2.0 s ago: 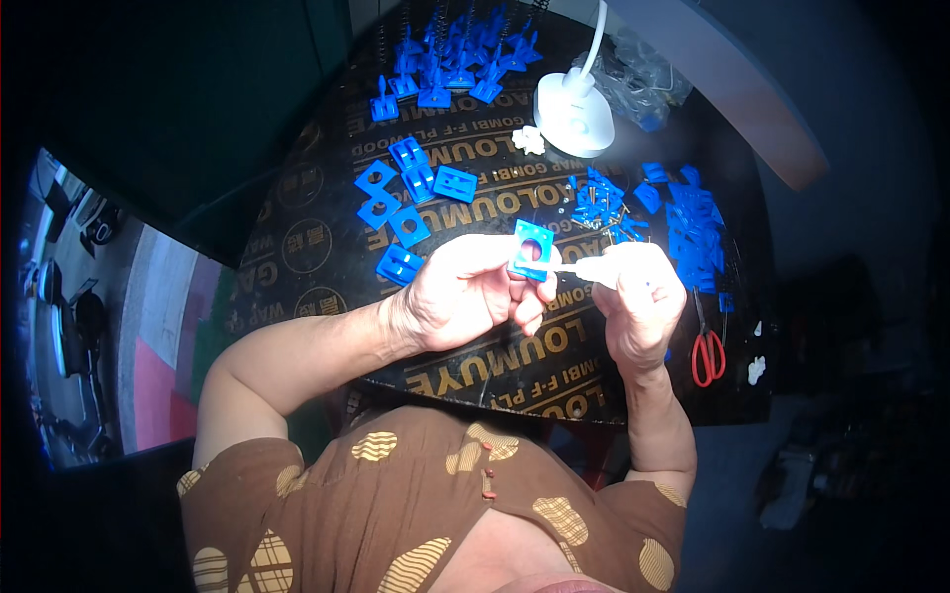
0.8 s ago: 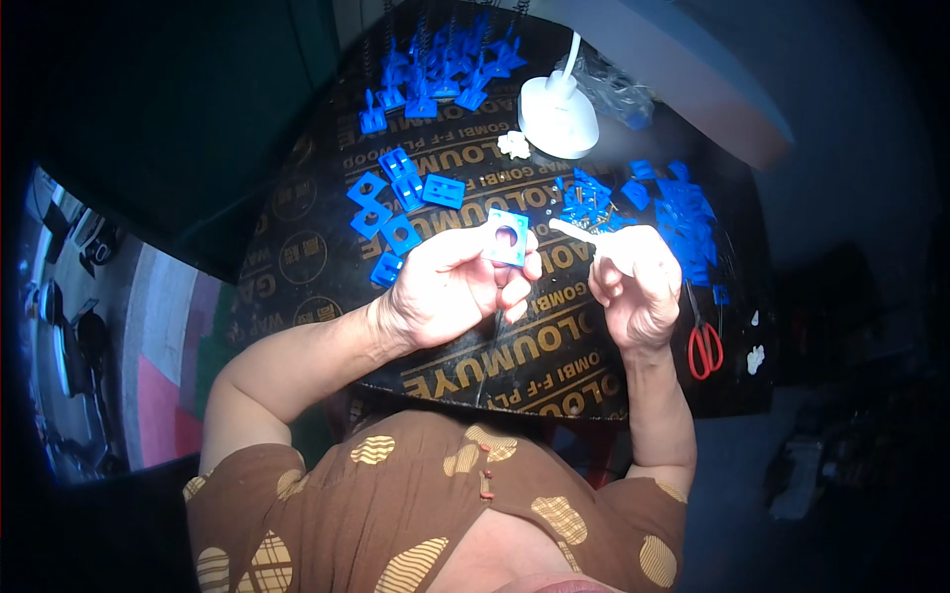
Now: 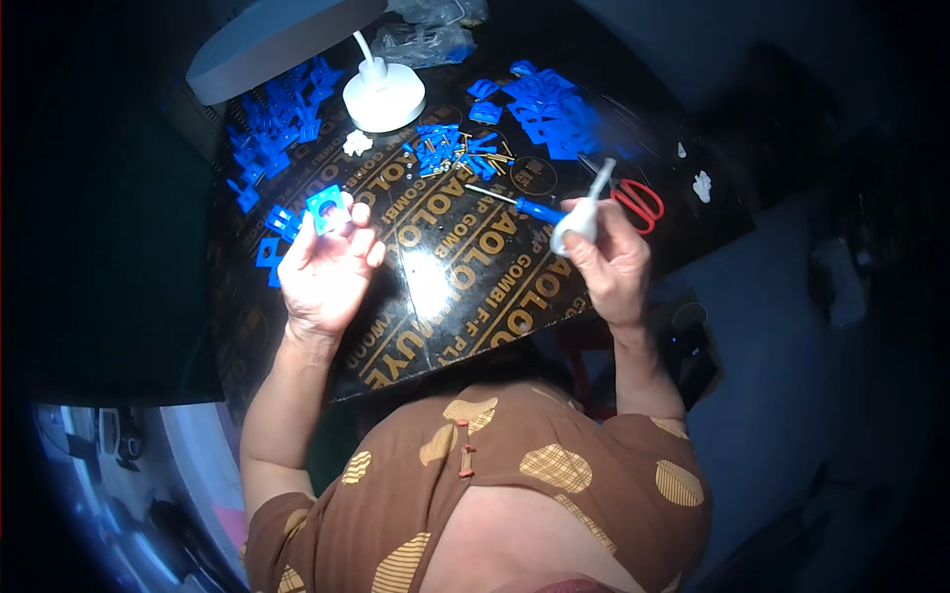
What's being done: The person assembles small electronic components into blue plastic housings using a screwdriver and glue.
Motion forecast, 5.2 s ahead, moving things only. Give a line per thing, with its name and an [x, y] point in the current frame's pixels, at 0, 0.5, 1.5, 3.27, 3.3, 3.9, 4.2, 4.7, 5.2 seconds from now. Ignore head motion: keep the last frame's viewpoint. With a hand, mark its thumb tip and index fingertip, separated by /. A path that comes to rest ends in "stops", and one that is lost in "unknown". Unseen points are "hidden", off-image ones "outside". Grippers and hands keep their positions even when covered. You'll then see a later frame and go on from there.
blue plastic housing with round hole: [327, 209] [275, 202] [226, 290] [372, 289] [375, 289] [393, 293] [397, 296] [405, 300] [408, 302]
white glue bottle: [579, 222] [617, 227] [611, 235] stops
flat blue plastic cover plate: hidden hidden hidden [395, 282] [398, 281] [406, 284] [406, 290] [410, 297] [412, 299]
left hand: [301, 211]/[346, 195] [252, 208]/[294, 184] [209, 302]/[237, 270] [375, 317]/[362, 275] [381, 318]/[367, 274] [402, 328]/[377, 279] [408, 336]/[383, 282] [411, 337]/[389, 288] [413, 340]/[392, 288]
right hand: [566, 235]/[566, 211] [608, 238]/[618, 228] [492, 274]/[481, 253] [398, 306]/[388, 275] [400, 305]/[390, 275] [412, 311]/[401, 272] [415, 316]/[404, 275] [421, 318]/[409, 277] [427, 324]/[410, 280]

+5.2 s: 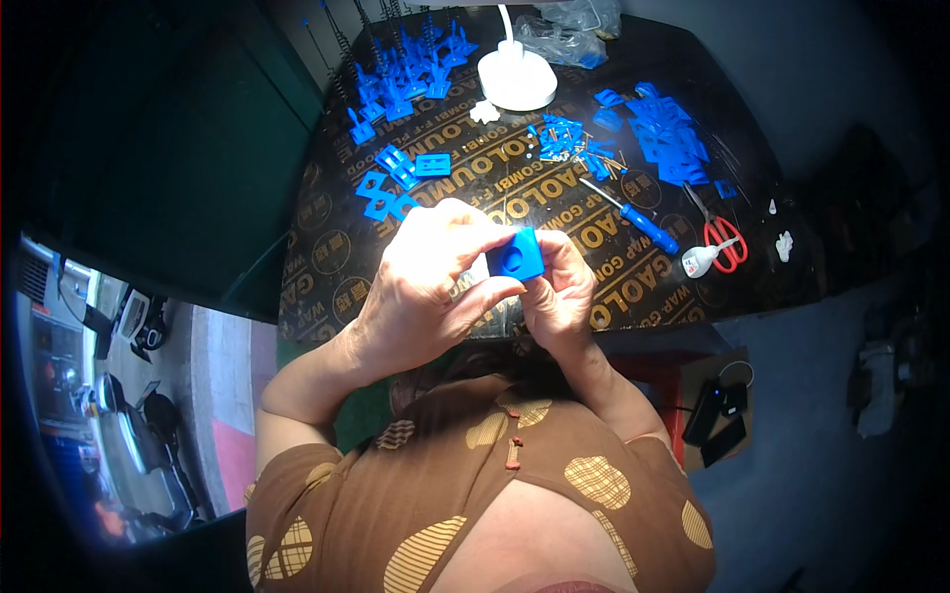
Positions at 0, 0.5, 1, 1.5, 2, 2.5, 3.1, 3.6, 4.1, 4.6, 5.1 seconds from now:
blue plastic housing with round hole: [514, 256] [517, 257] [519, 257] [524, 257] [538, 239] [529, 240] [518, 237] [509, 238] [494, 184] [508, 179] [507, 193]
flat blue plastic cover plate: [518, 255] [522, 256] [524, 256] [525, 257] [538, 242] [529, 242] [518, 239] [509, 239] [494, 186] [509, 181] [508, 194]
left hand: [507, 294]/[507, 236] [508, 295]/[509, 237] [512, 290]/[514, 236] [515, 294]/[513, 234] [493, 268]/[492, 228] [507, 288]/[499, 234] [504, 275]/[492, 233] [493, 269]/[485, 234] [483, 210]/[473, 179] [501, 203]/[491, 173] [499, 217]/[492, 186]
right hand: [525, 283]/[518, 240] [529, 283]/[521, 239] [532, 284]/[524, 242] [537, 281]/[523, 240] [564, 262]/[531, 234] [539, 261]/[519, 236] [530, 259]/[511, 227] [522, 256]/[505, 237] [548, 188]/[532, 180] [542, 146]/[523, 167] [540, 155]/[518, 185]

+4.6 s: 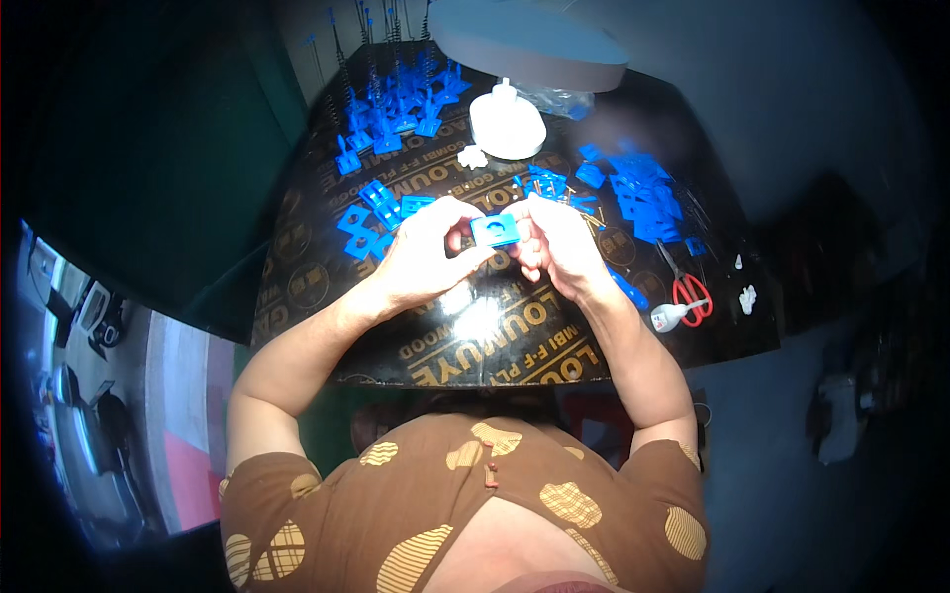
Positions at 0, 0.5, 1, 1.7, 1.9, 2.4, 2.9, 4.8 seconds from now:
blue plastic housing with round hole: [494, 230] [491, 243] [489, 242] [488, 243] [486, 242] [486, 242] [485, 244] [484, 251]
flat blue plastic cover plate: [494, 231] [491, 244] [489, 244] [488, 244] [486, 243] [486, 245] stops
left hand: [485, 253]/[478, 222] [481, 265]/[476, 234] [482, 264]/[480, 234] [462, 231]/[477, 232] unknown
right hand: [531, 200]/[509, 218] [527, 208]/[502, 235] [519, 215]/[495, 234] [516, 221]/[495, 234] [515, 222]/[495, 236] [515, 226]/[494, 236] [515, 226]/[493, 238] [501, 237]/[488, 244]

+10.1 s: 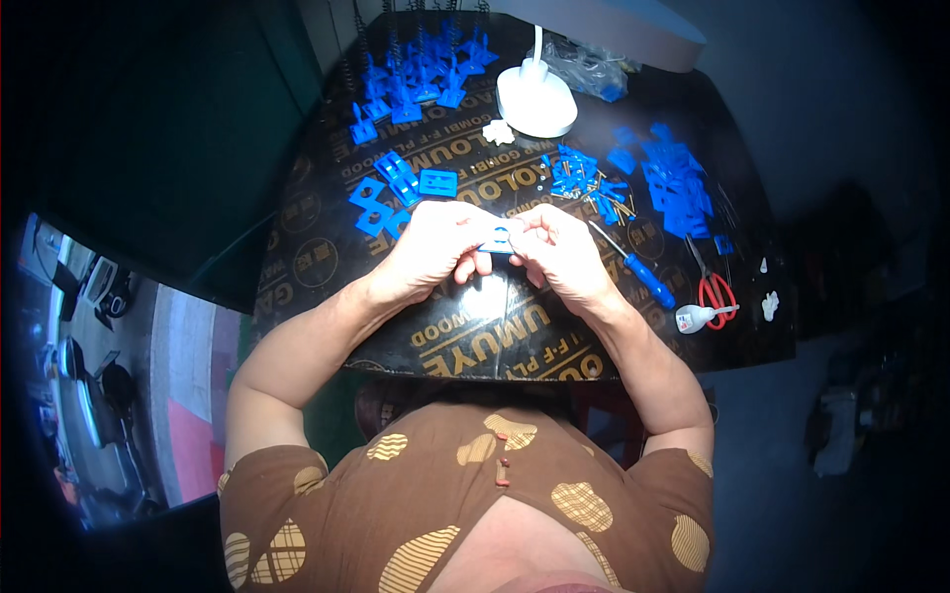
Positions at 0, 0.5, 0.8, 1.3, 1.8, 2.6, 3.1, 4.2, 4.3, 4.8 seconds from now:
blue plastic housing with round hole: [499, 237] [503, 233] [502, 238] [496, 240] [498, 235] [499, 237] [499, 237] [493, 145] [492, 118] [527, 93]
flat blue plastic cover plate: [499, 240] [503, 236] [502, 241] [496, 241] [498, 237] [499, 238] [499, 238] [493, 147] [492, 120] [527, 95]
left hand: [486, 224]/[502, 237] [491, 219]/[505, 231] [497, 225]/[512, 243] [494, 230]/[500, 254] [490, 219]/[512, 227] [489, 226]/[512, 231] [496, 229]/[497, 251] [484, 142]/[487, 160] [490, 113]/[495, 128] [516, 89]/[524, 98]
right hand: [514, 234]/[513, 233] [519, 233]/[518, 231] [515, 236]/[514, 233] [510, 240]/[510, 236] [513, 237]/[516, 237] [512, 239]/[515, 235] [511, 240]/[511, 236] [545, 194]/[540, 185] [501, 250]/[498, 238] [403, 419]/[408, 421]

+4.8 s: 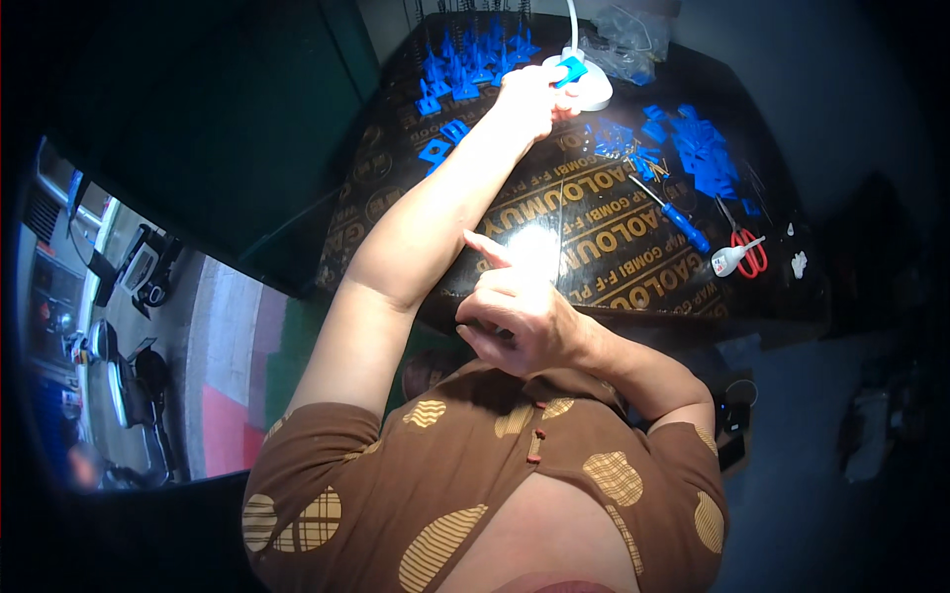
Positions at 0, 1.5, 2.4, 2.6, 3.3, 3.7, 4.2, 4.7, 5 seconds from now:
blue plastic housing with round hole: [568, 71] [590, 100] [574, 101] [570, 101] stops
flat blue plastic cover plate: [568, 73] [590, 102] [574, 102] [570, 102] stops
left hand: [560, 67]/[566, 76] [583, 97]/[586, 102] [569, 97]/[569, 104] [566, 97]/[566, 104] stops
right hand: [467, 328]/[473, 326] [481, 319]/[489, 315] [457, 347]/[464, 342] [465, 322]/[475, 319] [457, 343]/[465, 338] [455, 335]/[463, 333] [456, 335]/[467, 333] [460, 320]/[470, 318] [455, 337]/[460, 333]

